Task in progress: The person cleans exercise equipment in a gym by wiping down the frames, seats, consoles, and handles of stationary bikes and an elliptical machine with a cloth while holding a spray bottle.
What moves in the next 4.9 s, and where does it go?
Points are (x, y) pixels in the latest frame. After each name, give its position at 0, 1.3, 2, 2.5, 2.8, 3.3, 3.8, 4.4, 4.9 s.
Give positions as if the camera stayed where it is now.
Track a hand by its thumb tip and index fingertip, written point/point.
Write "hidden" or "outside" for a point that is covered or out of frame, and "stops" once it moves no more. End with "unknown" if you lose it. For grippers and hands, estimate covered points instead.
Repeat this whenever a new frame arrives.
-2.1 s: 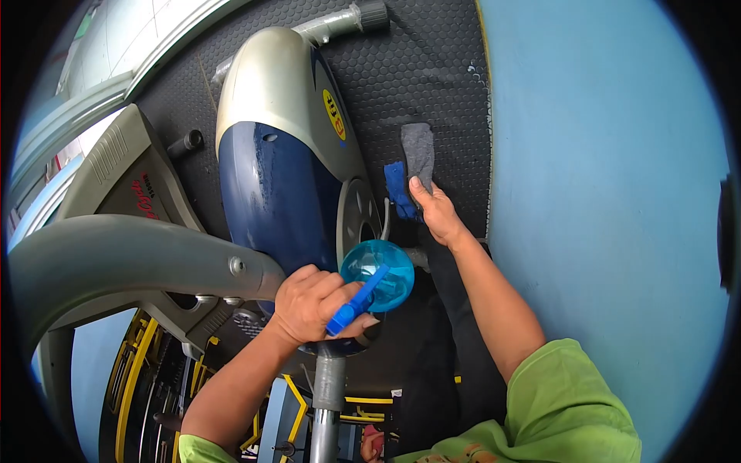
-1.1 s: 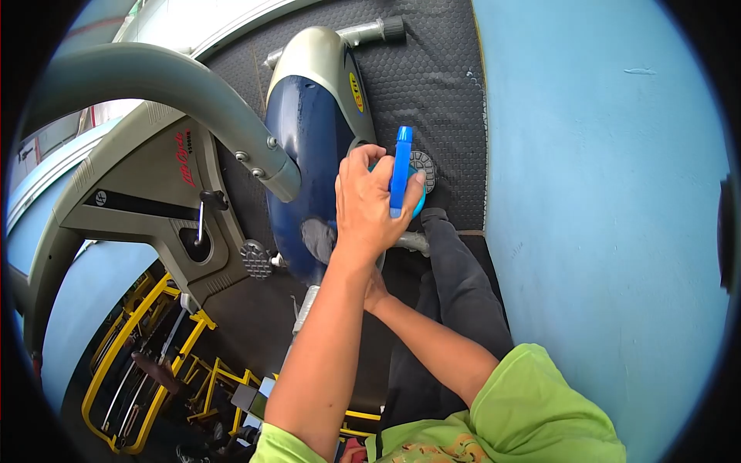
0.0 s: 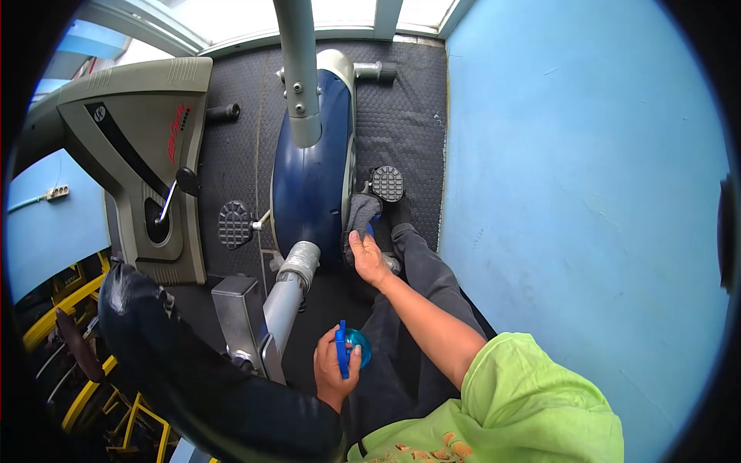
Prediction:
blue spray bottle: (352, 350) (367, 279) (369, 278) (378, 266) (367, 274) (368, 279) stops
blue and grey cloth: (362, 220) (359, 198) (377, 234) (364, 134) (360, 144) (357, 187) (356, 213) (359, 241) (368, 198)
left hand: (355, 349)/(344, 340) (368, 274)/(352, 260) (368, 275)/(348, 265) (373, 271)/(362, 249) (366, 275)/(345, 270) (368, 273)/(353, 261) (365, 276)/(349, 267) stops
right hand: (347, 237)/(346, 235) (350, 210)/(347, 200) (371, 221)/(371, 221) (356, 131)/(345, 135) (343, 149)/(348, 127) (336, 209)/(345, 175) (336, 240)/(343, 209) (344, 243)/(340, 227) (354, 207)/(353, 210)

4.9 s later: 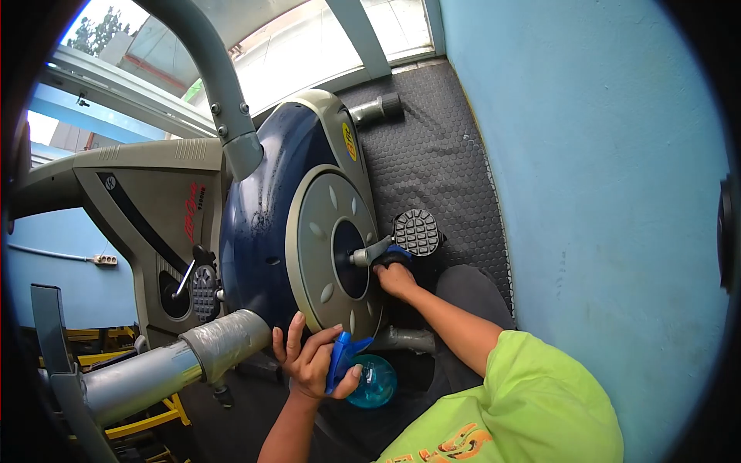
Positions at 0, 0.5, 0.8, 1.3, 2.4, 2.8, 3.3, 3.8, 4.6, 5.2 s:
blue spray bottle: (361, 375) (358, 375) (356, 376) (344, 398) outside outside outside outside outside outside
blue and grey cloth: (394, 257) (371, 212) (342, 209) (390, 352) (278, 360) (265, 372) (265, 372) (245, 444) (264, 457) outside
left hand: (356, 366)/(332, 348) (355, 365)/(335, 350) (356, 367)/(334, 348) (346, 386)/(331, 366) outside/(239, 446) (258, 456)/(238, 434) outside/(255, 443) outside/(267, 458) outside outside
right hand: (373, 272)/(378, 277) (348, 219)/(355, 219) (332, 238)/(327, 220) (398, 371)/(374, 341) (308, 390)/(285, 377) (296, 396)/(268, 372) (286, 385)/(273, 375) (279, 454)/(267, 455) (282, 433)/(278, 426) (340, 394)/(334, 382)

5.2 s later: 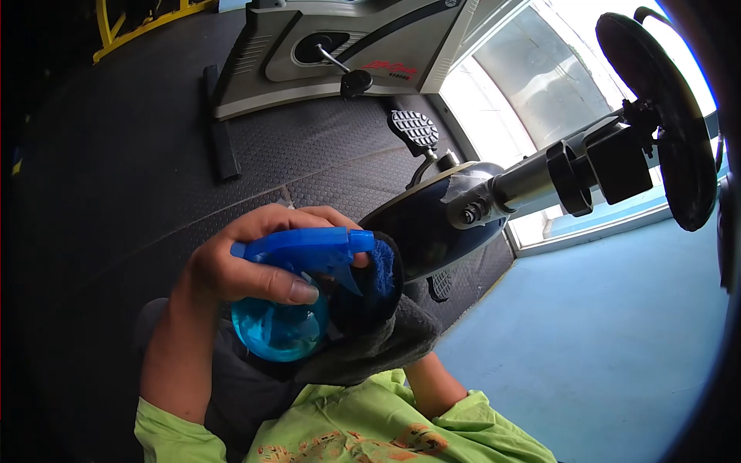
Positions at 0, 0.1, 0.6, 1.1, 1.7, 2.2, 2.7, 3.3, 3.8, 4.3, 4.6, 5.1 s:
blue spray bottle: (287, 299) (274, 289) (273, 271) (254, 278) (269, 274) (271, 262) (237, 267) (218, 275) (234, 255) (256, 207) (239, 203) (229, 193)
blue and grey cloth: (380, 318) (403, 302) (391, 225) (421, 238) (425, 223) hidden hidden hidden (392, 240) (393, 197) (400, 193) (385, 205)
left hand: (294, 315)/(349, 245) (285, 308)/(338, 243) (313, 274)/(338, 234) (297, 270)/(326, 223) (298, 253)/(314, 220) (293, 250)/(299, 224) (285, 255)/(285, 232) (271, 257)/(265, 231) (272, 245)/(270, 218) (288, 203)/(285, 188) (278, 203)/(284, 183) (236, 194)/(238, 182)
right hand: (392, 289)/(378, 276) (412, 282)/(397, 267) (397, 247)/(426, 213) (390, 250)/(423, 218) (366, 229)/(381, 213) (331, 260)/(332, 227) (333, 276)/(332, 250) (307, 264)/(311, 248) (347, 260)/(355, 255) (357, 231)/(374, 213) (401, 189)/(428, 176) (387, 196)/(420, 181)

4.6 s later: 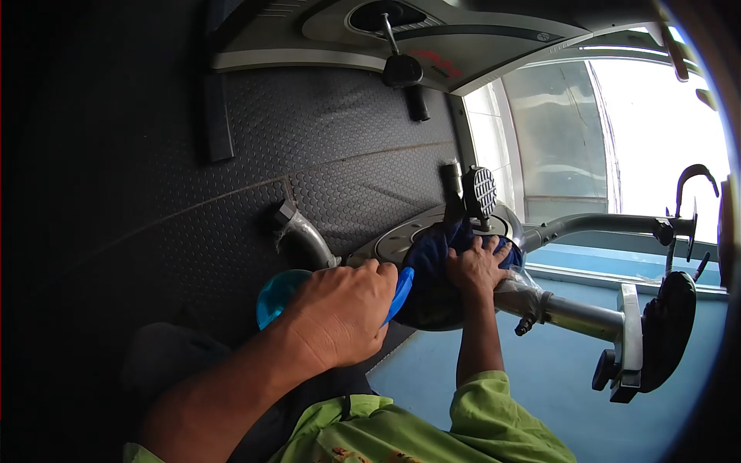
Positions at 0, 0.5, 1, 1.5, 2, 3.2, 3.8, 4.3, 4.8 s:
blue spray bottle: (303, 296) (289, 284) (275, 375) (294, 338) (281, 342) (482, 219) (465, 165) (513, 169) (429, 160)
blue and grey cloth: (446, 252) (431, 265) (418, 263) (357, 255) (448, 265) (503, 233) (496, 239) (495, 241) (457, 224)
left hand: (377, 319)/(377, 283) (306, 293)/(295, 257) (290, 371)/(267, 333) (307, 334)/(284, 313) (299, 335)/(273, 310) (480, 223)/(463, 199) (464, 171)/(449, 156) (510, 170)/(494, 152) (430, 155)/(421, 142)
right hand: (452, 254)/(476, 242) (438, 259)/(468, 245) (407, 267)/(430, 246) (351, 253)/(359, 243) (472, 275)/(457, 254) (500, 241)/(500, 230) (494, 233)/(526, 251) (497, 230)/(491, 223) (456, 223)/(451, 213)

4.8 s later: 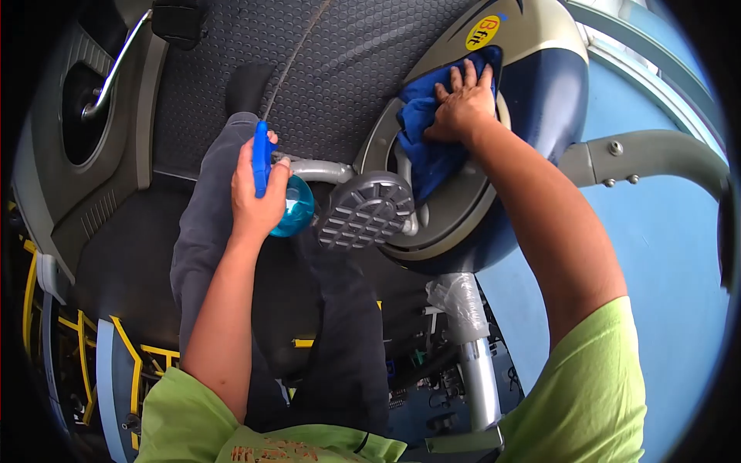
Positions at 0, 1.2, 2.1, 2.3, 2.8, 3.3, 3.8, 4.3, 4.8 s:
blue spray bottle: (280, 191) (275, 151) (284, 140) (288, 143) (284, 153) (222, 194) outside outside outside
blue and grey cloth: (440, 122) (387, 89) (466, 44) (527, 33) (519, 23) (479, 156) (486, 461) outside outside
left hand: (283, 163)/(267, 135) (288, 148)/(273, 116) (296, 140)/(282, 105) (301, 143)/(287, 108) (294, 155)/(283, 119) (230, 172)/(212, 131) outside outside outside
right hand: (427, 134)/(437, 90) (401, 88)/(404, 81) (467, 37)/(482, 13) (511, 61)/(525, 32) (516, 43)/(555, 26) (488, 180)/(511, 146) outside/(495, 442) outside outside

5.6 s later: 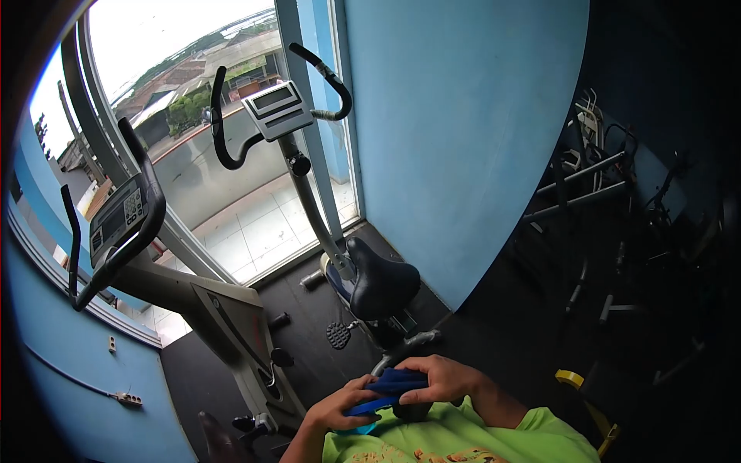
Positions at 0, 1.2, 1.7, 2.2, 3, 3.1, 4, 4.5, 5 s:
blue spray bottle: (365, 417) (480, 294) (434, 269) (383, 213) (360, 195) (358, 199) (347, 237) (343, 232) (336, 233)
blue and grey cloth: (396, 387) (489, 249) (441, 194) (349, 157) (306, 186) (304, 163) (320, 239) (337, 216) (311, 217)
left hand: (373, 422)/(388, 399) (485, 286)/(475, 269) (436, 255)/(421, 245) (381, 207)/(368, 203) (358, 194)/(347, 196) (357, 197)/(345, 199) (362, 221)/(349, 216) (355, 219)/(342, 212) (343, 213)/(326, 218)
right hand: (403, 394)/(394, 379) (500, 233)/(488, 241) (446, 179)/(432, 184) (351, 149)/(342, 152) (308, 186)/(305, 191) (301, 165)/(297, 167) (316, 237)/(323, 220) (339, 226)/(334, 222) (318, 217)/(305, 212)

